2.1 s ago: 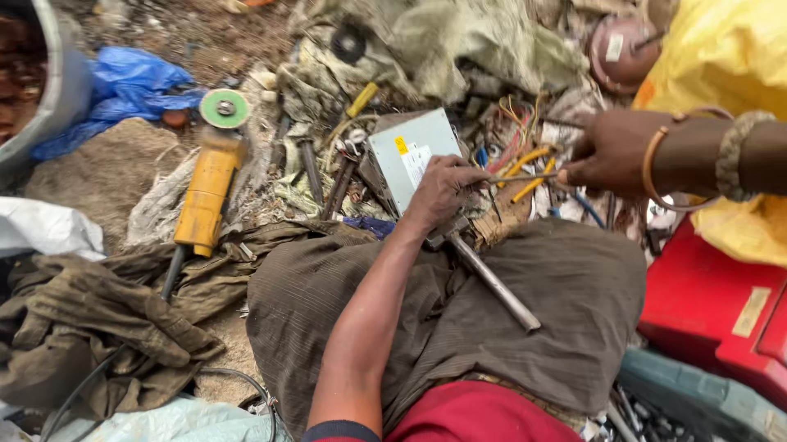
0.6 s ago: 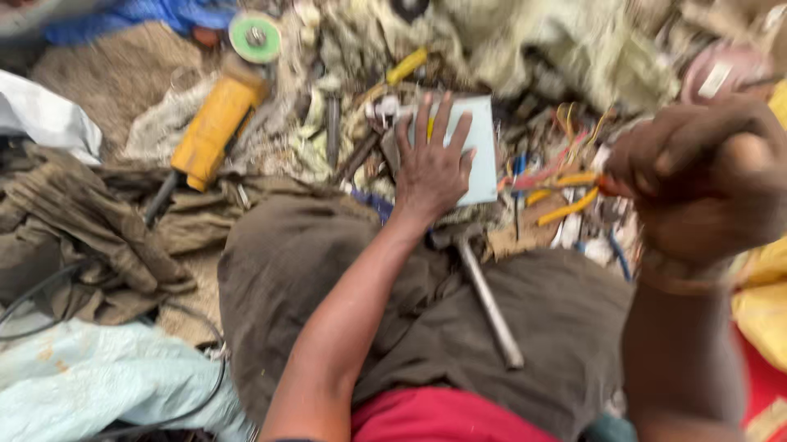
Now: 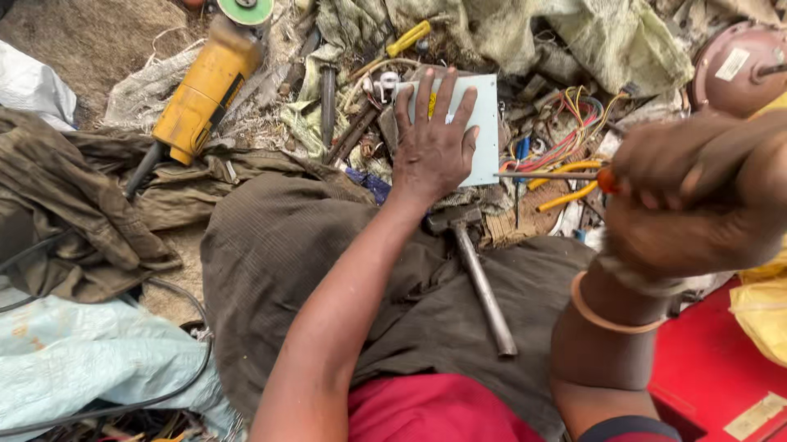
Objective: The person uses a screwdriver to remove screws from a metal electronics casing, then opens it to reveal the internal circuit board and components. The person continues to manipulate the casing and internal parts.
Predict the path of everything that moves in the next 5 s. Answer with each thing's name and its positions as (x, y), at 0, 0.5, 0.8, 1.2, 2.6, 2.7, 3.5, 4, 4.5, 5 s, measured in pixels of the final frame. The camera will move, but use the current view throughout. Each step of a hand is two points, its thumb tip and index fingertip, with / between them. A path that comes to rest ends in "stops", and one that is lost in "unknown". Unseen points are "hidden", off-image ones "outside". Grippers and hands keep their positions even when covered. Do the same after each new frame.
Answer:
red-handled long screwdriver: (607, 179) (621, 178) (614, 172) (595, 180) (630, 163) (634, 153) (631, 148) (617, 155) (622, 145) (612, 139)
grey metal power supply casing: (450, 130) (451, 131) (452, 129) (451, 125) (462, 118) (461, 118) (463, 118) (461, 115) (458, 116) (453, 112)
left hand: (475, 129)/(471, 90) (487, 102)/(488, 75) (493, 117)/(493, 73) (490, 115)/(491, 76) (531, 162)/(535, 151) (528, 160)/(533, 151) (533, 160)/(535, 152) (533, 163)/(533, 154) (530, 165)/(530, 151) (519, 160)/(522, 153)
right hand: outside/(706, 168) (771, 189)/(688, 187) (782, 155)/(700, 188) (747, 128)/(679, 185) (631, 170)/(680, 181) (642, 168)/(676, 159) (636, 174)/(686, 179) (637, 172)/(670, 185) (643, 176)/(677, 141) (652, 137)/(634, 112)

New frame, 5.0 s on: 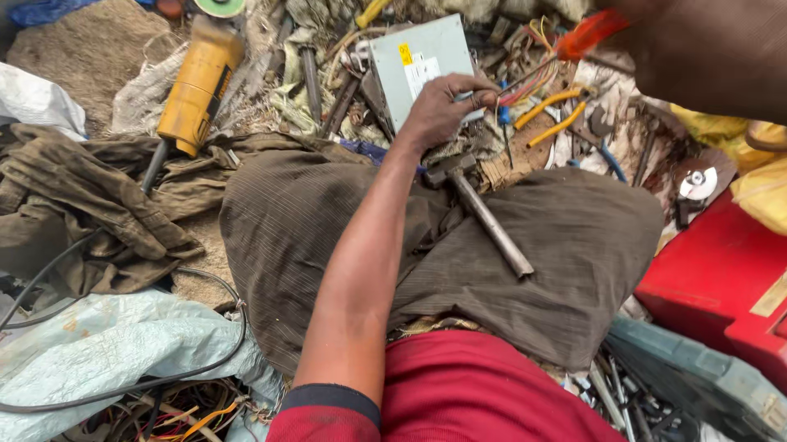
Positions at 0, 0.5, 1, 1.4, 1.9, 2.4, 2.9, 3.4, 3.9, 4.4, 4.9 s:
red-handled long screwdriver: (568, 48) (554, 69) (561, 43) (577, 43) (552, 23) (585, 45) (565, 43) (569, 54) (532, 70) (554, 47) (551, 37)
right hand: (603, 36)/(582, 18) outside/(618, 31) outside/(622, 16) outside/(625, 11) outside/(637, 3) outside/(652, 19) outside/(629, 48) outside/(622, 36) outside/(606, 50) outside/(625, 16) (501, 67)/(510, 56)

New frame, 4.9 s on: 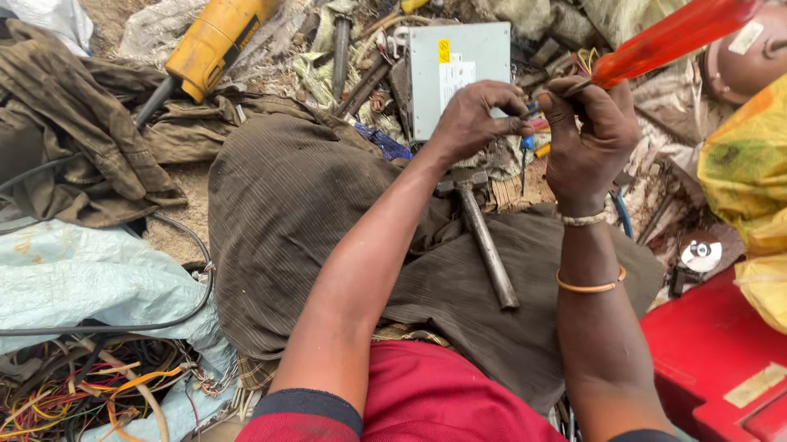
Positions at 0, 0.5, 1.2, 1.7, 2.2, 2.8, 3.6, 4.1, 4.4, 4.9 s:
red-handled long screwdriver: (605, 74) (583, 86) (664, 170) (637, 149) (633, 186) outside outside outside outside outside
grey metal power supply casing: (460, 80) (456, 77) (459, 75) (463, 79) (463, 79) (472, 91) (475, 93) (477, 98) (481, 97) (487, 97)
left hand: (530, 133)/(524, 120) (502, 129)/(506, 120) (507, 116)/(499, 103) outside (120, 100)/(87, 94) (452, 105)/(433, 32) (458, 109)/(435, 33) (456, 112)/(438, 40) (461, 111)/(440, 44) (466, 111)/(443, 42)
right hand: (544, 92)/(557, 83) (536, 101)/(543, 88) (591, 157)/(605, 152) (571, 152)/(591, 139) (625, 184)/(657, 164) outside outside outside outside outside

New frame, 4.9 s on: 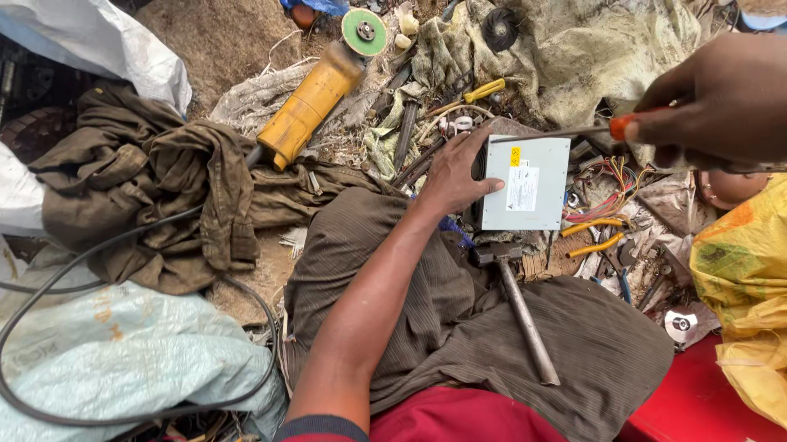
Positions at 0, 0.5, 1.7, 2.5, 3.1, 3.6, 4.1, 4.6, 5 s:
red-handled long screwdriver: (620, 128) (636, 133) (635, 152) (660, 161) (622, 130) (624, 139) (619, 133) (623, 136) (629, 125)
left hand: (500, 189)/(486, 127) (510, 190)/(492, 128) (515, 192)/(496, 134) (511, 199)/(496, 143) (506, 189)/(488, 138) (502, 189)/(483, 137) (497, 190)/(481, 138) (499, 191)/(485, 137) (504, 186)/(502, 134)
right hand: (636, 138)/(654, 138) (649, 162)/(663, 109) (642, 161)/(657, 132) (650, 163)/(672, 155) (693, 96)/(663, 103) (690, 142)/(665, 154) (688, 153)/(668, 176) (716, 98)/(692, 143) (670, 119)/(668, 127)

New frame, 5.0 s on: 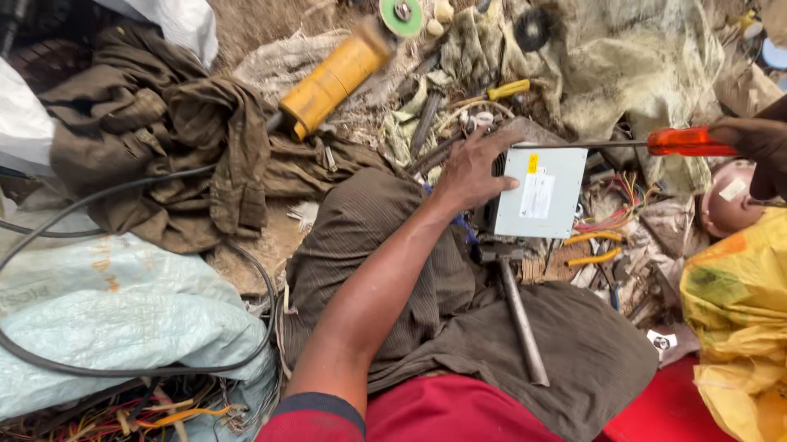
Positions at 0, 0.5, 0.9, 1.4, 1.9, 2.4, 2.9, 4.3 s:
red-handled long screwdriver: (657, 142) (664, 157) (672, 129) (654, 126) (652, 140) (664, 153) (670, 251) (721, 171)
left hand: (518, 189)/(523, 137) (517, 187)/(520, 138) (516, 188)/(518, 138) (519, 172)/(517, 136) (517, 172)/(515, 139) (515, 152)/(511, 141) (290, 51)/(242, 48) (554, 189)/(570, 152)
right hand: (699, 141)/(696, 149) (689, 152)/(700, 137) (685, 144)/(707, 112) (626, 125)/(662, 113) (586, 128)/(609, 118) (608, 140)/(632, 121) (627, 239)/(683, 223) outside/(751, 175)

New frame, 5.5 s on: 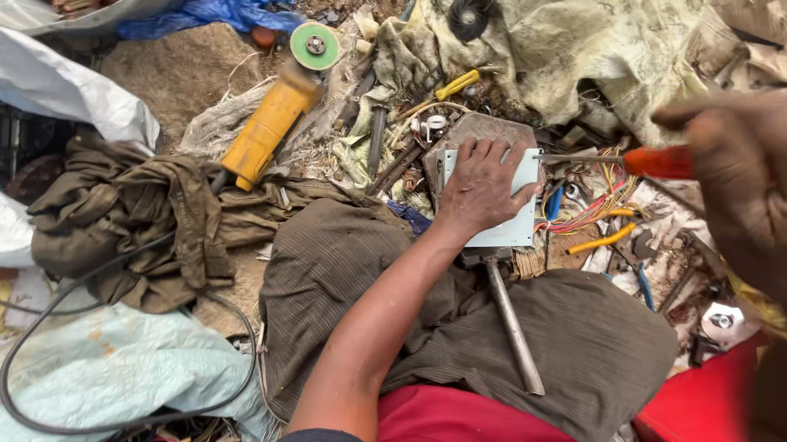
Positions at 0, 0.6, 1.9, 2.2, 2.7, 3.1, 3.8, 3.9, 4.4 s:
red-handled long screwdriver: (632, 161) (727, 251) (699, 165) (691, 137) (698, 146) (665, 184) (656, 178) (661, 167) (686, 153)
left hand: (536, 189)/(521, 140) (549, 209)/(534, 152) (537, 200)/(525, 148) (538, 192)/(528, 142) (537, 193)/(530, 138) (542, 208)/(530, 148) (536, 201)/(531, 144) (536, 196)/(531, 141) (533, 194)/(528, 140)
right hand: (690, 179)/(689, 175) (717, 282)/(720, 248) outside/(770, 148) outside outside outside/(784, 228) outside/(758, 176) outside/(760, 175) outside

